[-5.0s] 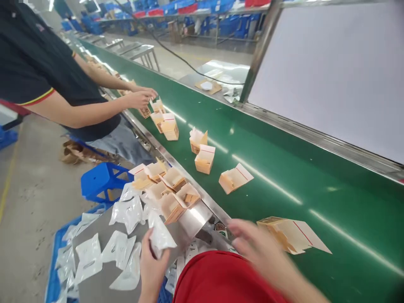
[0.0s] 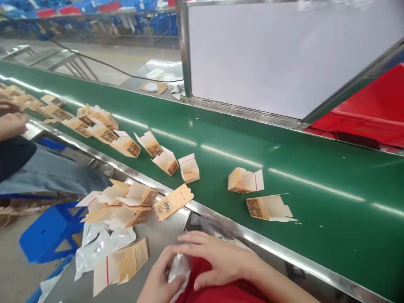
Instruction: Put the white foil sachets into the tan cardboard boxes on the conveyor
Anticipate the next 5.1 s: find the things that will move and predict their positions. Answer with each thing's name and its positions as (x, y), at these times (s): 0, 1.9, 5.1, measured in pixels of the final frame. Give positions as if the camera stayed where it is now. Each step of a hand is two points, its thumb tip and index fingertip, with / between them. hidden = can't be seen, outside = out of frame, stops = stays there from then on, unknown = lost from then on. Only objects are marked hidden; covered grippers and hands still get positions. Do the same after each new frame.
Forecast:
right hand: (201, 264)/(178, 245) (157, 250)/(142, 242) unknown

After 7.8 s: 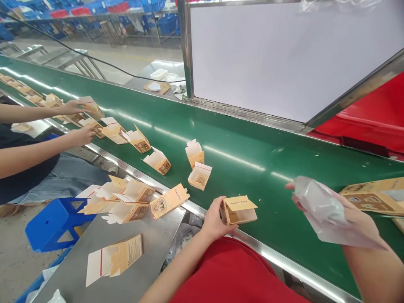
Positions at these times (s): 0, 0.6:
white foil sachet: (328, 215) (256, 224)
left hand: (238, 226)/(226, 198) (240, 228)/(241, 206)
right hand: (315, 196)/(292, 185) (258, 220)/(244, 210)

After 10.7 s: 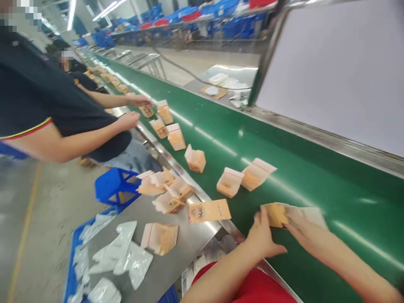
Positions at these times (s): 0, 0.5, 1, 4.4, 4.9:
open tan cardboard box: (285, 216) (299, 230) (299, 230) hidden hidden
white foil sachet: (138, 263) (118, 269) (210, 265) hidden hidden
white foil sachet: hidden hidden hidden (119, 242) (110, 234)
left hand: (285, 257)/(268, 215) (146, 261)/(142, 258) (195, 263)/(195, 244) (125, 253)/(114, 250) (114, 241)/(111, 232)

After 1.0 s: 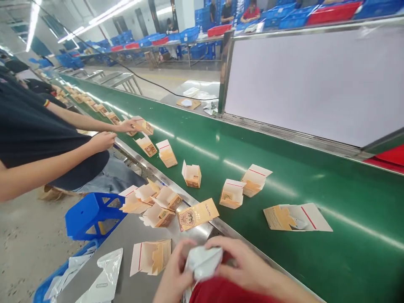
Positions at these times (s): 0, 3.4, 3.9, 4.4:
open tan cardboard box: hidden hidden (253, 225) (326, 248)
white foil sachet: hidden (103, 279) (90, 270) hidden
left hand: (191, 270)/(189, 251) (112, 290)/(97, 290) (95, 278)/(92, 267) unknown

